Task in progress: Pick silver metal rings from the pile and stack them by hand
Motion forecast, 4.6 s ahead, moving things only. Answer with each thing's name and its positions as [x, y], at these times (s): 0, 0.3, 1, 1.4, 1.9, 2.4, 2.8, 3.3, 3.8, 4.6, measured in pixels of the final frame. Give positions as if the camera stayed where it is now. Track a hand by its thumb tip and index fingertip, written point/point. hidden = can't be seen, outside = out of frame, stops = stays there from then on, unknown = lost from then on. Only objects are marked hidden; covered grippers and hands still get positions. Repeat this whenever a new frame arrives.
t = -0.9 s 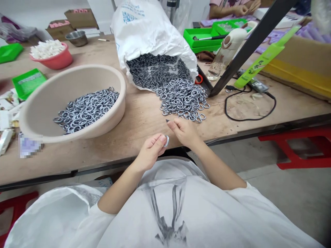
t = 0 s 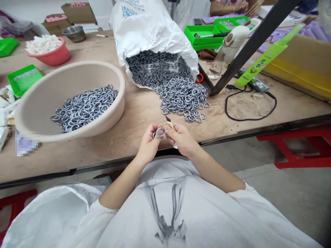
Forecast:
small white-handled trimming knife: [171, 125] [168, 126] [168, 128] [161, 137] [191, 116] [179, 119] [168, 120] [167, 123] [165, 134] [163, 137]
bunch of silver rings: [159, 133] [159, 135] [157, 133] [157, 133] [156, 135] [151, 131] [159, 128] [157, 140] [156, 140] [156, 134]
left hand: [164, 130]/[162, 132] [162, 133]/[158, 127] [158, 127]/[158, 139] [158, 126]/[157, 139] [160, 129]/[161, 136] [161, 125]/[160, 127] [161, 124]/[160, 131] [161, 128]/[158, 137] [159, 130]/[155, 138] [158, 125]/[157, 135]
right hand: [164, 125]/[166, 132] [161, 126]/[162, 134] [164, 132]/[161, 133] [157, 139]/[165, 144] [183, 116]/[188, 117] [172, 117]/[173, 123] [160, 120]/[163, 125] [159, 126]/[158, 126] [161, 138]/[171, 142] [156, 142]/[167, 144]

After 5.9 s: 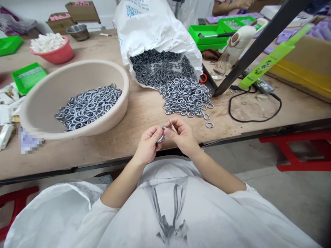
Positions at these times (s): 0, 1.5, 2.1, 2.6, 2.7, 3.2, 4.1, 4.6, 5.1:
small white-handled trimming knife: [173, 127] [201, 120] [186, 123] [177, 128] [182, 120] [185, 123] [178, 130] [170, 135] [176, 107]
bunch of silver rings: hidden hidden [173, 135] [173, 139] [174, 141] [161, 133] [166, 134] [166, 133] hidden
left hand: [164, 128]/[163, 134] [144, 118]/[146, 116] [175, 131]/[172, 140] [175, 136]/[171, 145] [173, 135]/[171, 146] [167, 132]/[168, 129] [168, 127]/[166, 139] [169, 128]/[166, 136] unknown
right hand: [163, 130]/[167, 129] [192, 123]/[195, 124] [177, 125]/[176, 128] [176, 128]/[180, 138] [179, 122]/[183, 130] [179, 125]/[180, 125] [174, 134]/[174, 139] [164, 137]/[173, 143] [170, 109]/[173, 106]

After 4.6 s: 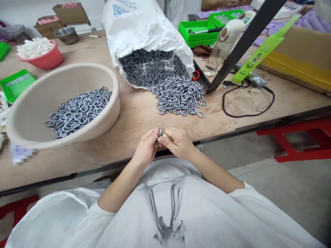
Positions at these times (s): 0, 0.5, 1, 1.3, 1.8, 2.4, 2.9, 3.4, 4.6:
small white-handled trimming knife: [163, 136] [169, 106] [179, 82] [164, 93] [165, 87] [155, 99] [158, 100] [157, 102] [158, 105]
bunch of silver rings: hidden hidden hidden hidden hidden [150, 105] [151, 107] [150, 109] [136, 102]
right hand: [157, 138]/[168, 144] [164, 109]/[166, 106] [179, 85]/[177, 81] [165, 95]/[161, 89] [164, 91]/[159, 87] [149, 99]/[154, 105] [156, 94]/[156, 106] [149, 105]/[149, 103] [152, 107]/[159, 108]

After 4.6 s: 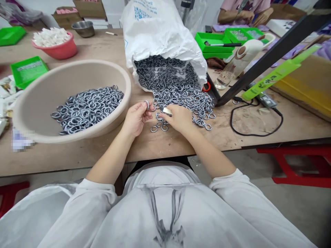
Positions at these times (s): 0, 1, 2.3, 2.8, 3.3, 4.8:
small white-handled trimming knife: [167, 111] [166, 109] [173, 104] [159, 115] [167, 128] [163, 126]
bunch of silver rings: [146, 106] [157, 112] [165, 122] [138, 132] [153, 135] [136, 143]
single silver ring: [164, 127] [164, 127] [164, 127] [164, 127] [164, 127] [154, 129]
left hand: [152, 103]/[152, 105] [161, 110]/[160, 118] [167, 115]/[161, 126] [142, 126]/[144, 125] [155, 132]/[154, 141] [142, 135]/[144, 134]
right hand: [160, 113]/[166, 114] [159, 112]/[161, 113] [168, 102]/[173, 114] [156, 118]/[158, 115] [156, 130]/[156, 130] [153, 126]/[154, 131]

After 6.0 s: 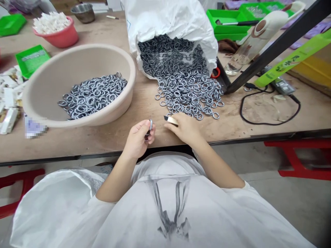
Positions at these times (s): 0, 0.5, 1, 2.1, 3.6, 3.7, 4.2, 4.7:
small white-handled trimming knife: [172, 121] [174, 122] [171, 127] [167, 130] [165, 130] [165, 131] [166, 107] [165, 114]
bunch of silver rings: [149, 129] [144, 133] [162, 131] [160, 134] [158, 132] [158, 133] [153, 132] [154, 127]
left hand: [155, 123]/[154, 131] [150, 120]/[149, 125] [165, 123]/[165, 129] [165, 126]/[161, 136] [161, 123]/[158, 133] [161, 123]/[159, 133] [157, 124]/[156, 133] [152, 117]/[154, 123]
right hand: [166, 122]/[170, 122] [175, 124]/[170, 120] [162, 129]/[159, 120] [166, 125]/[167, 132] [162, 133]/[168, 139] [161, 134]/[169, 140] [162, 110]/[165, 109] [156, 114]/[158, 120]

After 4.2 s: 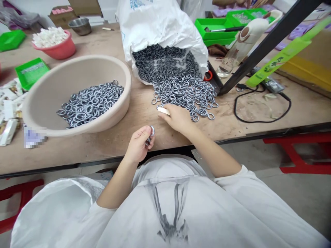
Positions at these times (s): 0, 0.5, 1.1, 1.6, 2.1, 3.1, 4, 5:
small white-handled trimming knife: [163, 110] [161, 118] [163, 124] [159, 132] [151, 102] [166, 117] [157, 103] [159, 118]
bunch of silver rings: [150, 136] [151, 131] [155, 133] [152, 136] [148, 136] [152, 133] [149, 132] [150, 129]
left hand: [154, 128]/[154, 137] [148, 121]/[151, 127] [155, 126]/[155, 135] [156, 128]/[155, 136] [150, 128]/[152, 127] [155, 123]/[155, 133] [151, 126]/[153, 129] [151, 117]/[151, 123]
right hand: [159, 114]/[162, 112] [153, 118]/[155, 123] [156, 127]/[155, 124] [155, 133]/[167, 140] [152, 104]/[154, 101] [157, 120]/[160, 126] [156, 108]/[159, 104] [152, 120]/[153, 123]

